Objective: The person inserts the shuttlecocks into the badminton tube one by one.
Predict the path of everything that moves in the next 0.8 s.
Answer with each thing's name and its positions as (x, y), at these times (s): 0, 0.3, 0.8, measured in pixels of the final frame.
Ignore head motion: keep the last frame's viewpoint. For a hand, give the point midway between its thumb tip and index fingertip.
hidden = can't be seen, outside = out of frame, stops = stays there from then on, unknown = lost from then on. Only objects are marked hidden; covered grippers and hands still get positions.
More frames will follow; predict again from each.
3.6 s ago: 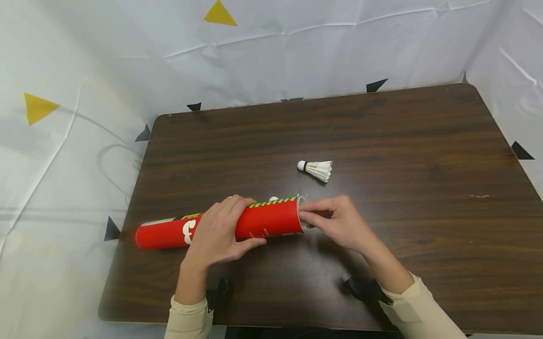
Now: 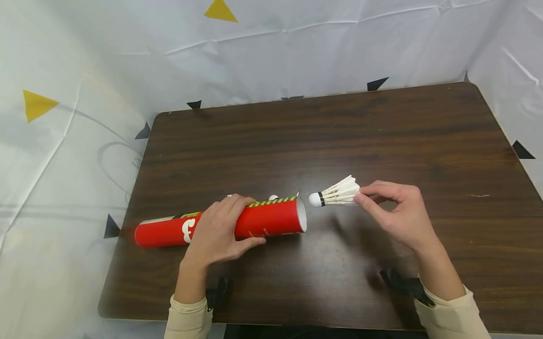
white feather shuttlecock: (335, 194) (318, 207) (303, 211)
right hand: (355, 198) (336, 213) (306, 224)

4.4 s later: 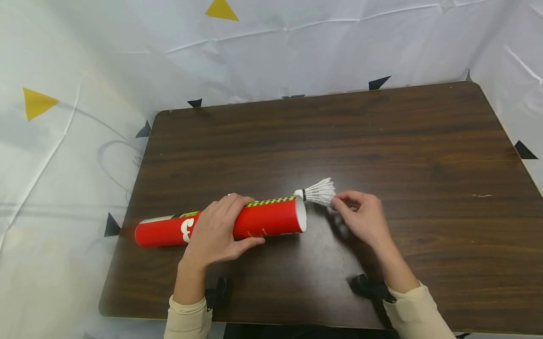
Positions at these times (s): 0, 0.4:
white feather shuttlecock: (316, 193) (349, 183)
right hand: (331, 199) (366, 195)

